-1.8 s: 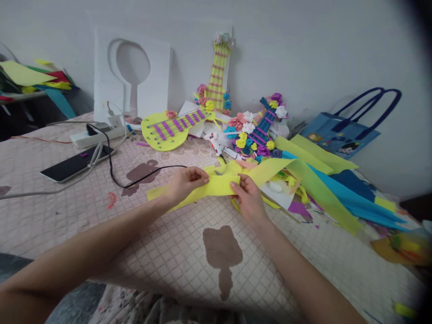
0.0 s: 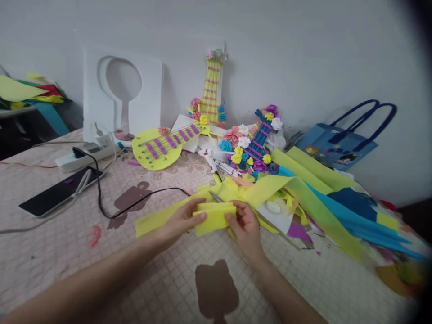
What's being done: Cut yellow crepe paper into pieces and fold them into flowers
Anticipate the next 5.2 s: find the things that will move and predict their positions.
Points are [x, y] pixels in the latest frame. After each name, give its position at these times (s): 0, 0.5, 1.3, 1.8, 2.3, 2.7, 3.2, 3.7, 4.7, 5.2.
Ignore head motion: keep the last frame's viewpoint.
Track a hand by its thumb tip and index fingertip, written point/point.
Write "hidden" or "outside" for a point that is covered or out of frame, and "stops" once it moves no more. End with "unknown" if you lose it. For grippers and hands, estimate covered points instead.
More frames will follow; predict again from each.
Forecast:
folded yellow crepe paper: [215, 218] [212, 228] [210, 228] [206, 236] [203, 230] [205, 212] [206, 222] [211, 228] [206, 230] [210, 224]
left hand: [208, 214]/[207, 203] [212, 224]/[209, 219] [203, 206]/[206, 214] [203, 221]/[190, 227] [203, 212]/[196, 224] [193, 193]/[206, 213] [204, 224]/[208, 220] [204, 228]/[209, 225] [202, 221]/[199, 228] [202, 208]/[204, 214]
right hand: [227, 215]/[231, 204] [219, 223]/[220, 219] [227, 221]/[220, 218] [213, 227]/[211, 222] [214, 226]/[214, 227] [227, 223]/[221, 220] [234, 215]/[221, 210] [225, 219]/[227, 222] [226, 219]/[223, 229] [220, 224]/[223, 226]

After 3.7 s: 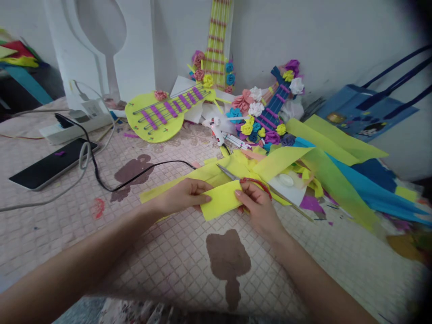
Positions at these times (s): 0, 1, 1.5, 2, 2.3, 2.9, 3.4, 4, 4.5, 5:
folded yellow crepe paper: [221, 200] [216, 202] [220, 196] [218, 198] [221, 197] [215, 204] [218, 203] [226, 193] [224, 189] [213, 181]
left hand: [214, 200]/[218, 197] [211, 192]/[208, 200] [211, 179]/[213, 186] [211, 183]/[214, 185] [215, 193]/[215, 191] [215, 187]/[219, 194] [219, 199]/[214, 198] [219, 200]/[217, 190] [220, 195]/[221, 187] [210, 182]/[203, 182]
right hand: [236, 191]/[238, 195] [238, 191]/[234, 201] [231, 196]/[234, 198] [231, 196]/[232, 200] [234, 195]/[235, 199] [239, 203]/[231, 199] [233, 197]/[232, 197] [235, 196]/[236, 194] [229, 199]/[229, 200] [251, 193]/[259, 189]

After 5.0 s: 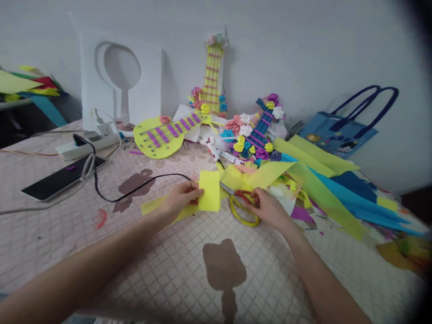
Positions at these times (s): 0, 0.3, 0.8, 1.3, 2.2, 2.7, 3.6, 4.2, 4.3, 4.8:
folded yellow crepe paper: [209, 191] [208, 189] [199, 177] stops
scissors with red and yellow handles: [238, 198] [238, 199] [240, 190] [235, 205] [229, 217] [227, 223] [220, 227] [220, 227] [220, 227] [223, 224]
left hand: [206, 191]/[200, 192] [204, 190]/[199, 190] [194, 180]/[191, 179] [192, 177]/[191, 175] [192, 177]/[193, 174] [191, 176]/[190, 171] [189, 173]/[191, 172] [198, 180]/[197, 174] [199, 182]/[197, 174] [201, 184]/[199, 174]
right hand: [245, 204]/[252, 200] [240, 208]/[246, 199] [247, 200]/[248, 198] [237, 212]/[223, 213] [242, 212]/[214, 225] [238, 214]/[207, 235] [230, 214]/[202, 243] [232, 216]/[202, 243] [232, 216]/[202, 243] [234, 215]/[208, 240]

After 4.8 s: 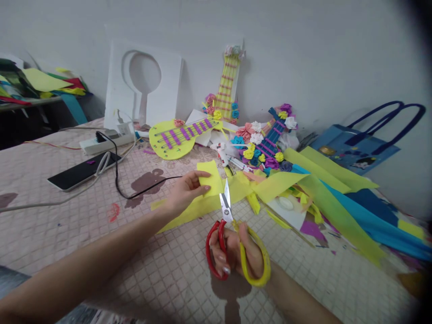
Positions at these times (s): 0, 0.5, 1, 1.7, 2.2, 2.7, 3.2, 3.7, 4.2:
left hand: [212, 188]/[209, 178] [210, 188]/[209, 177] [210, 187]/[209, 175] [210, 184]/[211, 174] [214, 188]/[212, 170] [209, 184]/[212, 178] stops
right hand: [243, 222]/[216, 245] [245, 220]/[225, 248] [246, 222]/[225, 248] [245, 225]/[219, 250] [247, 223]/[223, 251] [247, 223]/[222, 251] [248, 223]/[225, 250] [247, 226]/[225, 251] [249, 226]/[221, 254]

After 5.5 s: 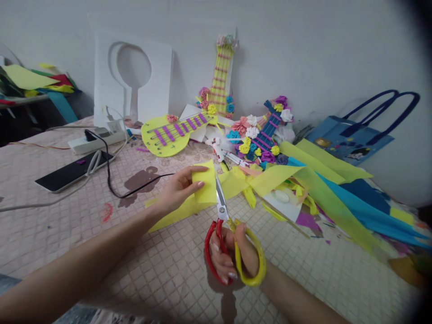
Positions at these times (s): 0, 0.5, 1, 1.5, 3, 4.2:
folded yellow crepe paper: [205, 182] [204, 185] [206, 187] [207, 188] [208, 191] [211, 196]
left hand: [205, 182]/[208, 172] [205, 182]/[205, 161] [207, 184]/[201, 159] [207, 185]/[212, 177] [208, 187]/[213, 177] [210, 194]/[217, 185]
right hand: [244, 222]/[219, 249] [242, 220]/[213, 246] [243, 218]/[215, 247] [243, 219]/[215, 248] [245, 219]/[221, 244] [247, 214]/[223, 243]

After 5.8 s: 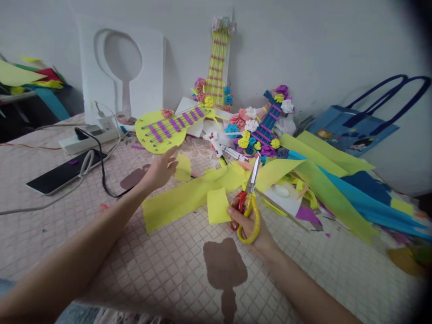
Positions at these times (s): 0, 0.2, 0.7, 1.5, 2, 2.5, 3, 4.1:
folded yellow crepe paper: [218, 205] [218, 207] [213, 206] [212, 211] [212, 212] [214, 206] [214, 214] [208, 227]
scissors with red and yellow handles: [248, 198] [248, 199] [248, 202] [252, 198] [246, 200] [248, 200] [247, 199] [236, 209]
left hand: [176, 162]/[178, 148] [190, 174]/[191, 163] [213, 200]/[208, 185] [210, 206]/[208, 203] [208, 186]/[211, 193] [214, 206]/[213, 196] [216, 206]/[211, 201] [219, 203]/[210, 208]
right hand: [229, 207]/[235, 206] [228, 209]/[234, 208] [227, 212]/[231, 211] [231, 206]/[236, 205] [225, 211]/[231, 208] [228, 208]/[233, 208] [227, 207]/[231, 209] [217, 224]/[224, 220]

